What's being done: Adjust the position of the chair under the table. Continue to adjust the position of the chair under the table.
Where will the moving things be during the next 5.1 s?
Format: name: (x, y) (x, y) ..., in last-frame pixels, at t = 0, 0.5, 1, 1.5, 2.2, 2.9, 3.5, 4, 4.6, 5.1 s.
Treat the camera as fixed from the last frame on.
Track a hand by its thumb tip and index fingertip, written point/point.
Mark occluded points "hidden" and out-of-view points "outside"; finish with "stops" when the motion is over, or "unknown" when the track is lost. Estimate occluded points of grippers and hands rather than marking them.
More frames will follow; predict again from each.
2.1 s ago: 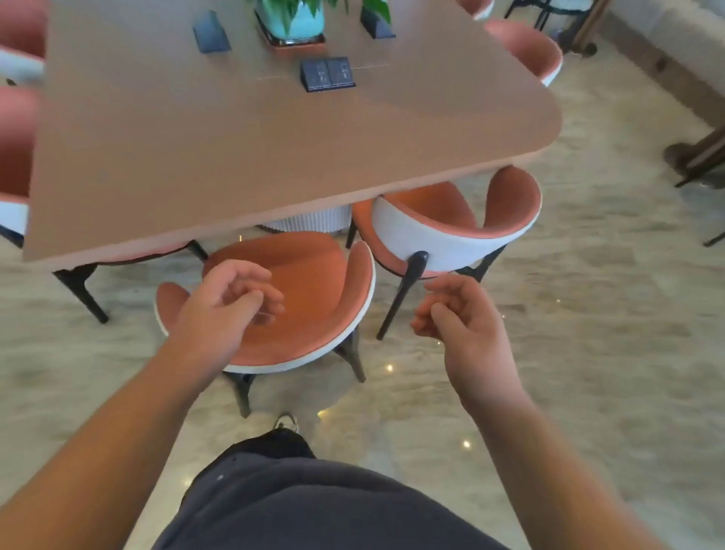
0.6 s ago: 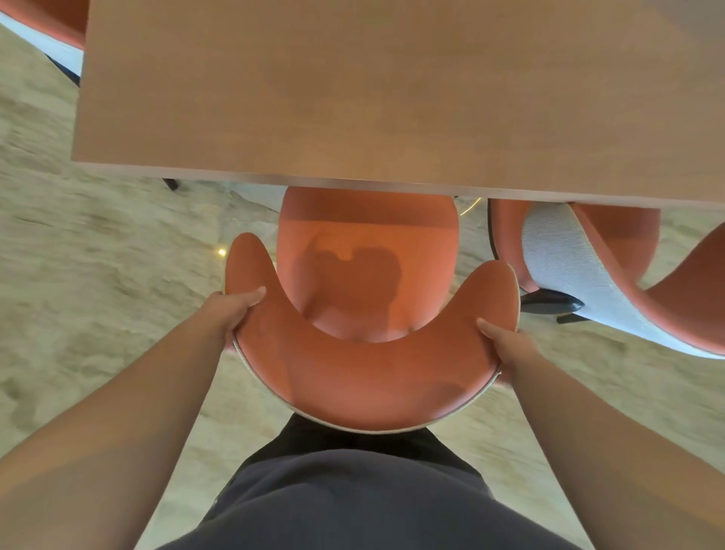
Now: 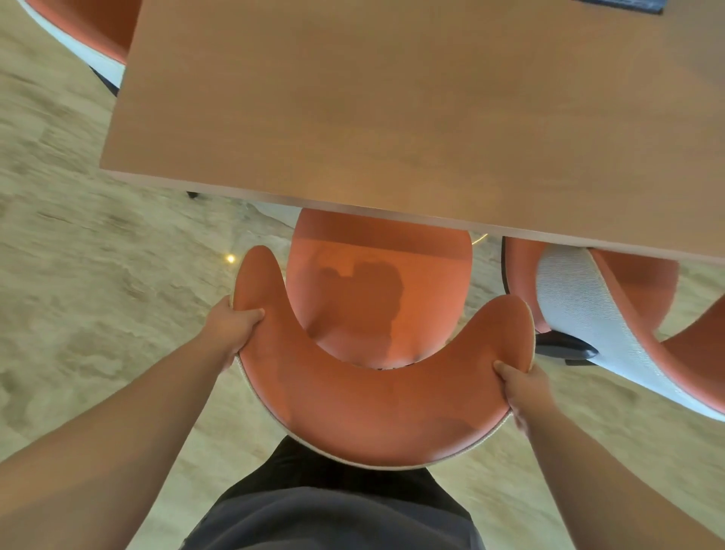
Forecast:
orange chair with white curved back: (379, 354) (376, 334) (376, 317) (383, 320) (390, 310) (388, 310) (387, 300) stops
left hand: (263, 311)/(252, 301) (261, 279)/(251, 271) (262, 259)/(254, 255) (276, 273)/(265, 269) (286, 247)/(276, 244) (298, 273)/(256, 242) (275, 261)/(279, 247) outside/(24, 203) (50, 183)/(54, 131) (349, 158)/(407, 121)
right hand: (494, 366)/(500, 363) (499, 325)/(506, 323) (497, 292)/(507, 289) (510, 294)/(519, 290) (515, 284)/(523, 287) (503, 321)/(546, 295) (509, 308)/(524, 277) (368, 273)/(345, 225) (502, 304)/(498, 237) outside

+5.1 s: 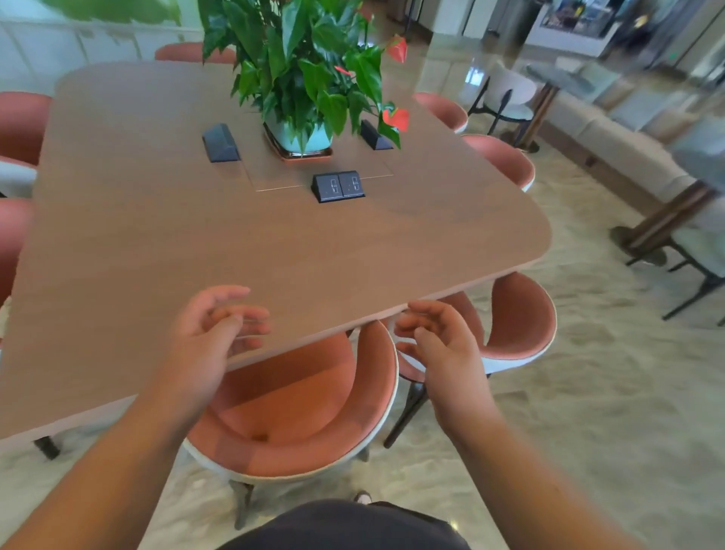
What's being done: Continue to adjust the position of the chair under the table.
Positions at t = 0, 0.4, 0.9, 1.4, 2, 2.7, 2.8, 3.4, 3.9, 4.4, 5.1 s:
orange chair with white curved back: (297, 414) (297, 414) (297, 414) (297, 414) (308, 427) (316, 430) (319, 429) (329, 424) (329, 426) (326, 422) (320, 395)
left hand: (232, 316)/(248, 296) (266, 306)/(282, 287) (296, 296)/(310, 278) (238, 413)/(222, 402) (207, 403)/(182, 421) (204, 415)/(193, 417) (207, 414)/(196, 416) (221, 404)/(211, 405) (221, 404)/(210, 406) (219, 395)/(203, 398) (300, 343)/(307, 332)
right hand: (423, 337)/(409, 309) (441, 334)/(429, 309) (438, 304)/(426, 284) (395, 337)/(397, 328) (365, 344)/(381, 344) (382, 345)/(383, 342) (385, 345)/(387, 341) (391, 338)/(394, 336) (389, 337)/(394, 336) (392, 336)/(395, 332) (497, 341)/(493, 317)

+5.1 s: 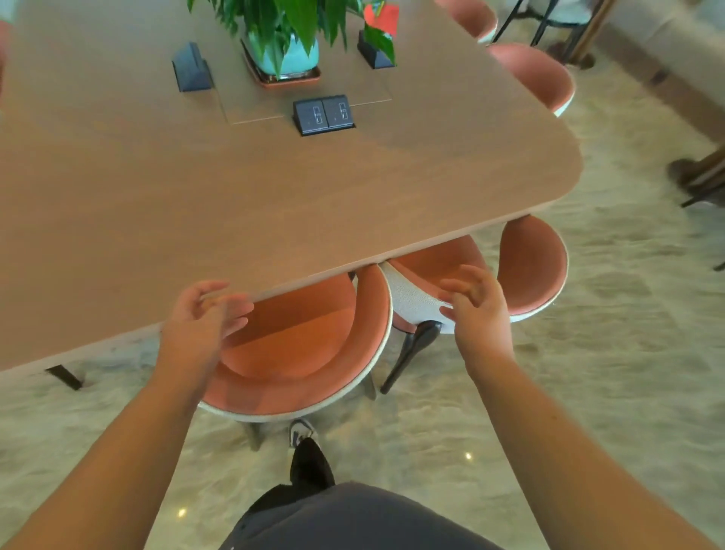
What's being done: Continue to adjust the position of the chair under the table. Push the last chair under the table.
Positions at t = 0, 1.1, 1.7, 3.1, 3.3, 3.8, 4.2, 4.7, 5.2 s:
right hand: (460, 299)/(459, 270) outside outside outside outside outside outside outside outside

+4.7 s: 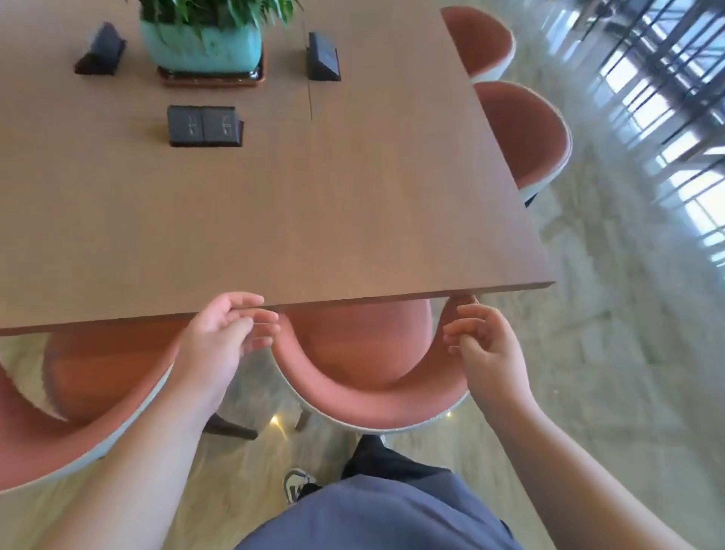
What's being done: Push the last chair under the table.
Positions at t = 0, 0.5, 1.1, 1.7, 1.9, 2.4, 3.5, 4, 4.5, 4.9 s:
orange chair with white curved back: (365, 365) (365, 365) (376, 381) (383, 389) (384, 388) (375, 394) (352, 393) (352, 393) (350, 391) (346, 392)
left hand: (241, 324)/(260, 308) (288, 310)/(305, 294) (282, 333)/(260, 327) (291, 326)/(271, 339) (287, 326)/(266, 333) (270, 339)/(256, 341) (242, 330)/(232, 332) (249, 326)/(236, 330) (253, 322)/(234, 327) (250, 323)/(228, 322)
right hand: (469, 344)/(455, 315) (497, 319)/(487, 297) (462, 323)/(471, 317) (454, 318)/(462, 317) (456, 318)/(464, 314) (453, 321)/(459, 317) (429, 322)/(434, 319) (430, 317)/(436, 316) stops

